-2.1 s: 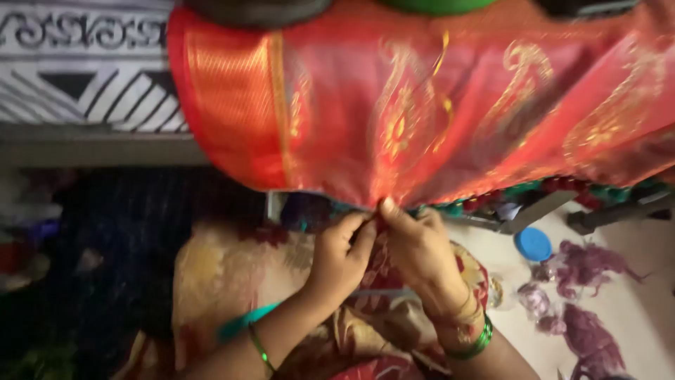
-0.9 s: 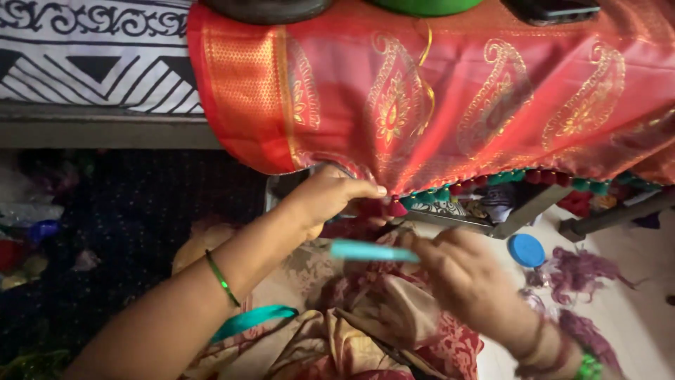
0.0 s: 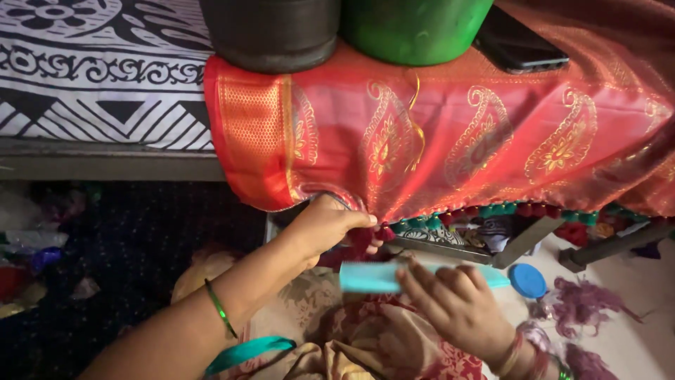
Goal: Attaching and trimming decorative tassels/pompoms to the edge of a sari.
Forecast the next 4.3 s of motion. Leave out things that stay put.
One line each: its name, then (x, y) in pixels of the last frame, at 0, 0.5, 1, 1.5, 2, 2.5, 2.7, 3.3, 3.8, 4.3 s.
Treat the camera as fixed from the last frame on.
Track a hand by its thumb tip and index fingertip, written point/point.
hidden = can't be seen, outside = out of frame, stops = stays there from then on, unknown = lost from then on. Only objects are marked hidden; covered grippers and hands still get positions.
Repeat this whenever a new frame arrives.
light blue comb: (413, 278) (336, 318) stops
red sari with gold paisleys: (422, 132) (418, 141) (414, 143) (418, 145) (413, 147) (413, 144) (406, 143) (415, 146) (415, 146) (423, 145)
maroon thread bundle: (361, 241) (371, 246) (380, 255) (384, 260) (375, 260) (366, 247) (370, 249) (383, 255) (380, 251) hidden
gold thread strand: (419, 137) (419, 137) (419, 137) (419, 137) (419, 137) (419, 137) (419, 137) (419, 137) (444, 145) (406, 241)
left hand: (372, 220)/(378, 229) (370, 257)/(378, 258) (377, 238)/(373, 252) (380, 237)/(390, 234) (373, 244)/(383, 249) (359, 240)/(358, 232) (367, 236)/(375, 246) (381, 244)/(382, 245) (382, 240)/(382, 240) (389, 243)/(389, 251)
right hand: (418, 305)/(398, 271) (394, 261)/(396, 242) (388, 254)/(370, 261) (394, 278)/(376, 285) (360, 288)/(355, 295) (370, 227)/(362, 236) (379, 242)/(365, 258) (457, 180)/(455, 170) (448, 159)/(447, 165) (420, 251)/(422, 245)

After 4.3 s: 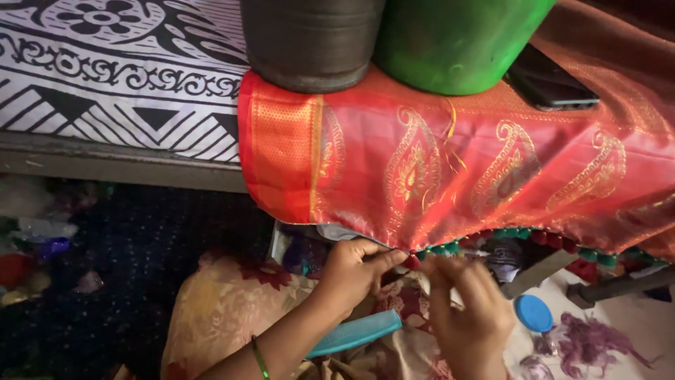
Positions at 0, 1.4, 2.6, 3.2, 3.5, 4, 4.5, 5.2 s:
gold thread strand: (424, 256) hidden (390, 292) (375, 250) (367, 228) (388, 254) hidden hidden
left hand: (402, 255)/(401, 263) (382, 240)/(385, 248) (384, 249)/(389, 259) (384, 255)/(383, 252) (371, 245)/(372, 235) (386, 260)/(387, 257) (384, 263)/(380, 255) (387, 265)/(388, 260)
right hand: (436, 267)/(439, 261) (517, 305)/(512, 309) (394, 307)/(399, 285) (388, 240)/(372, 230) (375, 237)/(370, 219) (398, 270)/(396, 254) (389, 249)/(377, 237) (422, 305)/(397, 276)

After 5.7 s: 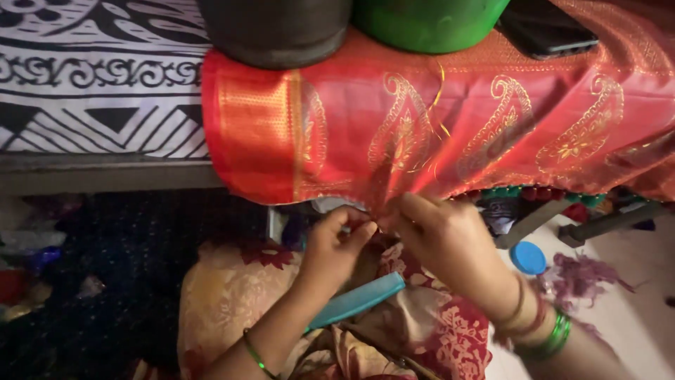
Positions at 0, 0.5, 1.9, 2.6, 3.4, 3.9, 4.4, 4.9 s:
red sari with gold paisleys: (432, 125) (418, 126) (408, 129) (409, 124) (407, 124) (409, 126) (408, 130) (404, 123)
left hand: (374, 227)/(370, 225) (363, 229)/(358, 224) (364, 236)/(361, 236) (367, 243)/(364, 241) (371, 254)/(370, 242) (352, 235)/(359, 216) (347, 222)/(338, 226) (366, 233)/(371, 223)
right hand: (389, 221)/(397, 215) (380, 224)/(381, 230) (382, 249)/(365, 229) (402, 220)/(397, 207) (371, 245)/(373, 239) (396, 240)/(387, 225) (398, 245)/(379, 231) (402, 233)/(390, 220)

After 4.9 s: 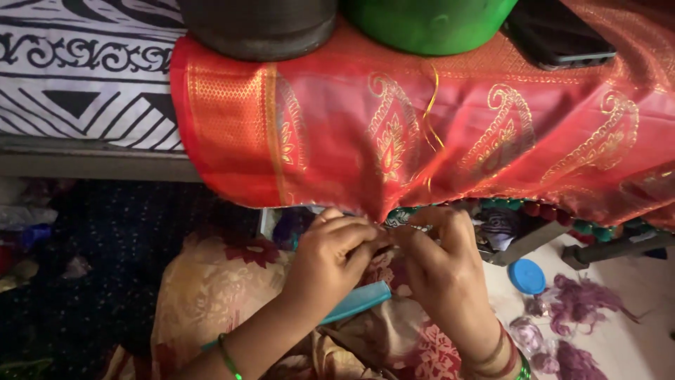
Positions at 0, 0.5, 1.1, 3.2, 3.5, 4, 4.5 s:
black-handled scissors: hidden hidden hidden hidden (459, 293) (458, 261) (442, 247)
red sari with gold paisleys: (422, 129) (417, 132) (428, 131) (409, 125) (403, 125) (420, 125) (403, 134)
maroon thread bundle: hidden hidden hidden hidden hidden (372, 221) (363, 238)
gold thread strand: (385, 228) (369, 224) (398, 251) (359, 223) hidden hidden hidden
left hand: (372, 243)/(377, 233) (362, 236)/(361, 236) (382, 250)/(379, 247) (346, 229)/(340, 234) (350, 207)/(349, 202) (367, 226)/(376, 230) (362, 225)/(369, 230)
right hand: (409, 246)/(399, 232) (386, 235)/(375, 225) (393, 276)/(393, 243) unknown

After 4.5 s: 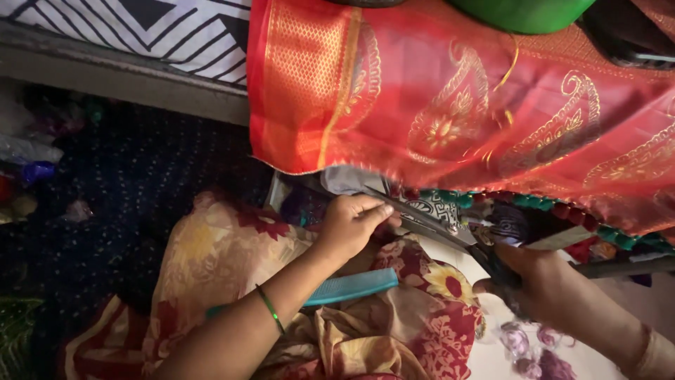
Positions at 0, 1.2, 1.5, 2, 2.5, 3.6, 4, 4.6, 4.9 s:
light blue comb: (344, 288) (344, 288) (344, 288) (352, 280) (365, 268) (344, 265) stops
black-handled scissors: (466, 243) (382, 348) stops
red sari with gold paisleys: (475, 111) (475, 111) (475, 111) (475, 111) (475, 111) (467, 127) (460, 127) (457, 125) (457, 120)
maroon thread bundle: (388, 225) (446, 242) (457, 246) (462, 312) (440, 303) hidden hidden hidden hidden
left hand: (389, 212)/(394, 218) (297, 191)/(289, 194) (290, 219)/(285, 225) (309, 301)/(308, 302) (347, 289)/(341, 285) (383, 205)/(387, 210) (389, 220)/(391, 222) (394, 207)/(401, 225) (399, 218)/(405, 217)
right hand: (479, 291)/(491, 258) (432, 242)/(438, 238) (482, 276)/(483, 278) (476, 328)/(476, 321) (458, 309)/(457, 299) (398, 224)/(392, 220) (407, 238)/(399, 230) (388, 235)/(391, 226) (440, 225)/(453, 216)

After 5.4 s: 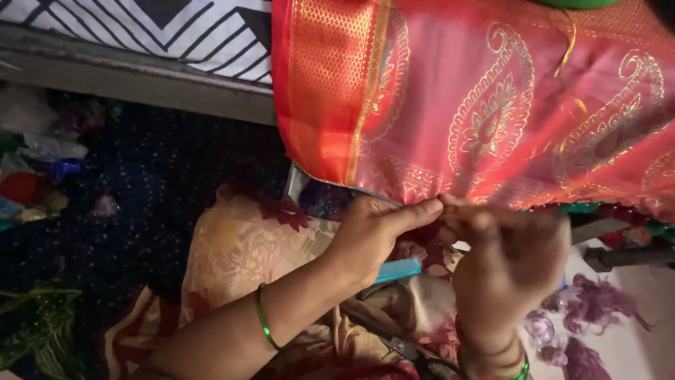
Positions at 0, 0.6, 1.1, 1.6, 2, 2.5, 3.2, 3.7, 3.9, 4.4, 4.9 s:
light blue comb: (392, 271) (392, 271) (392, 271) (392, 271) (392, 271) (374, 281) (505, 268) (370, 314) (380, 316) stops
red sari with gold paisleys: (506, 111) (510, 114) (512, 122) (501, 116) (494, 126) (492, 124) (498, 124) (500, 121) (507, 121) (514, 123) (508, 125)
maroon thread bundle: hidden hidden (417, 224) hidden hidden hidden (411, 222) (430, 215) (424, 212) hidden hidden
left hand: (432, 206)/(445, 213) (428, 223)/(420, 231) (417, 225)/(427, 233) (431, 214)/(431, 219) (419, 213)/(413, 201) (424, 201)/(430, 199) (423, 204)/(425, 201) (422, 206)/(422, 205) (426, 219)/(429, 222) (431, 218)/(428, 218) (427, 218)/(427, 217)
right hand: (483, 213)/(497, 219) (495, 238)/(511, 236) (456, 232)/(436, 225) (430, 221)/(418, 233) (431, 212)/(419, 215) (354, 300)/(355, 278) (499, 263)/(477, 244) (405, 331)/(399, 295) (438, 258)/(432, 234) (434, 225)/(414, 234) (511, 193)/(525, 196)

